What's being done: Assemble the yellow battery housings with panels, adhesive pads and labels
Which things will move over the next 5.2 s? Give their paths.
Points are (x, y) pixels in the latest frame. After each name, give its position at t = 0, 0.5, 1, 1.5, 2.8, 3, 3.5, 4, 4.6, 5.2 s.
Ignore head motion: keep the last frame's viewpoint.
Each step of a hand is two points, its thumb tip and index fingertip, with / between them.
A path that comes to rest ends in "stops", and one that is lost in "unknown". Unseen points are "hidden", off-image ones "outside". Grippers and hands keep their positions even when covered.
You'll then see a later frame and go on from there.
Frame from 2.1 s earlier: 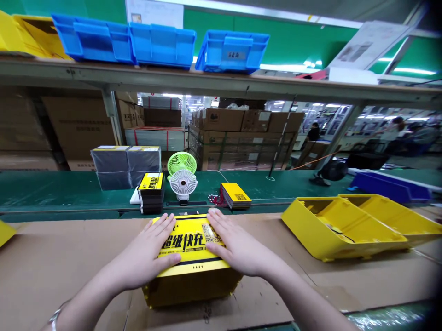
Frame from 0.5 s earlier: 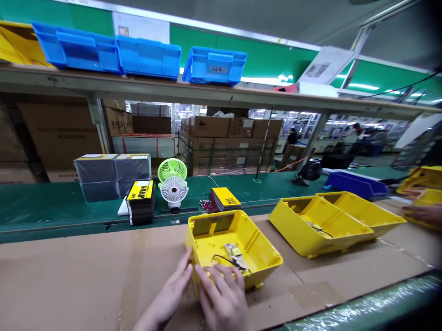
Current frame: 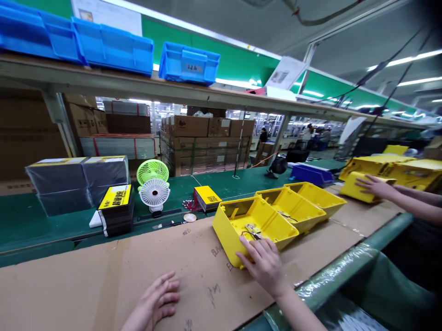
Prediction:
yellow battery housing: (254, 230) (275, 216) stops
yellow battery housing: (294, 209) (308, 201) (297, 195) stops
yellow battery housing: (320, 198) (331, 192) (317, 185) stops
yellow QR code panel with wire: (207, 194) (207, 194) (207, 194) (207, 194) (205, 193) (205, 193) (205, 193) (205, 190) (190, 167) (132, 288)
left hand: (167, 278)/(175, 272) (166, 280)/(170, 273) (171, 277)/(173, 272) (171, 275)/(174, 271) (171, 275)/(174, 271) (171, 274)/(174, 271) (172, 274)/(174, 271) (171, 275)/(174, 270) (171, 275)/(173, 271) (118, 295)/(138, 264)
right hand: (243, 254)/(239, 237) (271, 230)/(276, 214) (222, 224)/(222, 213) (205, 207)/(205, 200) (205, 203)/(215, 199) (205, 202)/(216, 198) (205, 201)/(218, 193) (204, 201)/(215, 187) (199, 187)/(206, 168) (168, 318)/(175, 248)

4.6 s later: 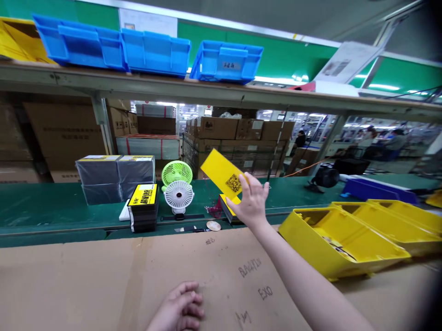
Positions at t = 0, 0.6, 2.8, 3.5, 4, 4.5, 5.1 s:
yellow battery housing: hidden outside outside outside outside (162, 330) (188, 330)
yellow QR code panel with wire: (223, 174) (161, 302) (166, 321) (183, 284) (186, 279) (232, 257) (212, 247)
left hand: (196, 291)/(197, 286) (145, 303)/(163, 272) (147, 284)/(171, 279) unknown
right hand: (230, 197)/(241, 176) outside/(204, 264) outside/(205, 303) (203, 304)/(195, 288) (201, 298)/(198, 283) (240, 273)/(240, 267) (236, 247)/(230, 233)

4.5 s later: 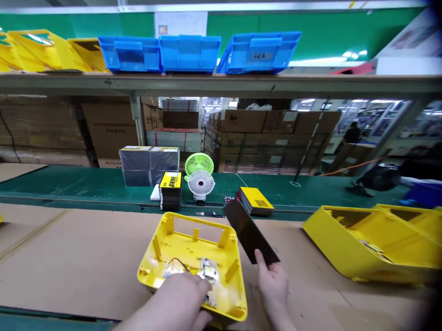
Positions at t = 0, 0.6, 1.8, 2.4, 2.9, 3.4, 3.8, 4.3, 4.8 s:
yellow battery housing: (193, 264) (211, 273) (223, 280) (222, 278) (222, 278) (222, 278) (224, 281) (213, 254) (213, 256)
yellow QR code panel with wire: (250, 234) (233, 217) (203, 233) (190, 233) (231, 235) (213, 234) (211, 236) (214, 230) (211, 236)
left hand: (211, 320)/(213, 293) (185, 220)/(184, 212) (189, 225)/(192, 227) (184, 225)/(189, 221) (186, 225)/(187, 228) (179, 229)/(183, 227) (179, 230)/(184, 228) (167, 249)/(186, 237) (196, 219)/(192, 214)
right hand: (256, 249)/(257, 247) (253, 221)/(249, 212) (214, 228)/(218, 229) (189, 240)/(201, 237) (189, 236)/(195, 239) (191, 268)/(197, 262) (234, 231)/(229, 225) (252, 256)/(248, 255) (224, 227)/(224, 213)

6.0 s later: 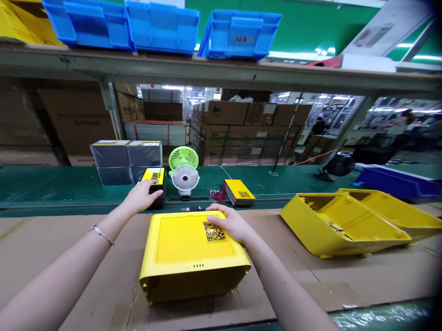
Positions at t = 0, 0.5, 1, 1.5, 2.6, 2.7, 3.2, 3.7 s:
yellow battery housing: (195, 257) (195, 258) (195, 260) (175, 268) stops
yellow QR code panel with wire: (193, 237) (193, 237) (193, 240) (176, 248) stops
yellow adhesive label with black lettering: (153, 177) (151, 180) (152, 154) (176, 311) (185, 317) (189, 318) (198, 317) (190, 318)
3M backing paper: hidden hidden (152, 154) (177, 308) (186, 314) (190, 315) (199, 314) (192, 315)
left hand: (162, 191)/(159, 182) (142, 194)/(148, 187) (125, 161)/(123, 157) (177, 242)/(180, 233) (181, 261)/(210, 261) (185, 269)/(210, 265) (198, 279)/(215, 272) (188, 268)/(215, 265)
right hand: (209, 217)/(209, 212) (208, 220)/(209, 213) (210, 218)/(210, 215) (218, 219)/(211, 217) (209, 256)/(203, 256) (208, 255)/(202, 254) (210, 257)/(206, 258) (216, 263)/(204, 243)

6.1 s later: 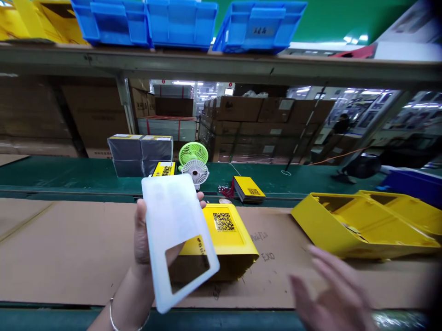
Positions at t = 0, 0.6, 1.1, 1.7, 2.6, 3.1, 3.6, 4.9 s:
yellow battery housing: (359, 226) (359, 226) (359, 226) (359, 226) (359, 226) (359, 226) (359, 226) (392, 223)
yellow battery housing: (222, 246) (222, 246) (222, 246) (209, 248) (207, 245) (206, 245) (204, 243) (305, 226)
yellow battery housing: (412, 216) (412, 216) (412, 216) (412, 216) (412, 216) (412, 216) (412, 216) outside
yellow adhesive label with black lettering: (178, 237) (212, 222) (208, 223) (207, 226) (205, 224) (203, 224) (204, 221) hidden
left hand: (141, 199)/(187, 187) (199, 252)/(204, 205) (203, 254)/(201, 213) (187, 243)/(187, 208) (193, 242)/(190, 207) (186, 237)/(186, 207) unknown
right hand: (275, 276)/(294, 264) (246, 228)/(246, 203) (241, 241)/(236, 224) (243, 247)/(239, 209) (225, 232)/(225, 204) (228, 237)/(227, 206) (242, 262)/(236, 260) (285, 250)/(285, 233)

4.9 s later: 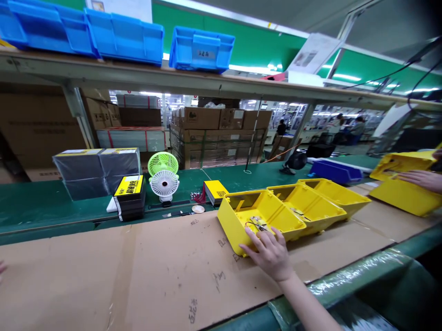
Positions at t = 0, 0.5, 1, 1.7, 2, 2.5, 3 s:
yellow battery housing: (309, 207) (335, 199) (333, 200) (304, 192) (304, 192) (304, 192) hidden
yellow battery housing: (259, 220) (294, 211) (295, 210) (277, 212) stops
yellow battery housing: (337, 195) (362, 189) (352, 188) (310, 179) hidden hidden hidden
black cable with white connector: hidden hidden hidden (130, 242) (153, 266) hidden hidden
right hand: (248, 245)/(246, 229) (284, 229)/(289, 213) (257, 217)/(261, 204) (215, 201)/(217, 191) (212, 200)/(215, 195) (213, 198)/(216, 198) (213, 199)/(216, 199)

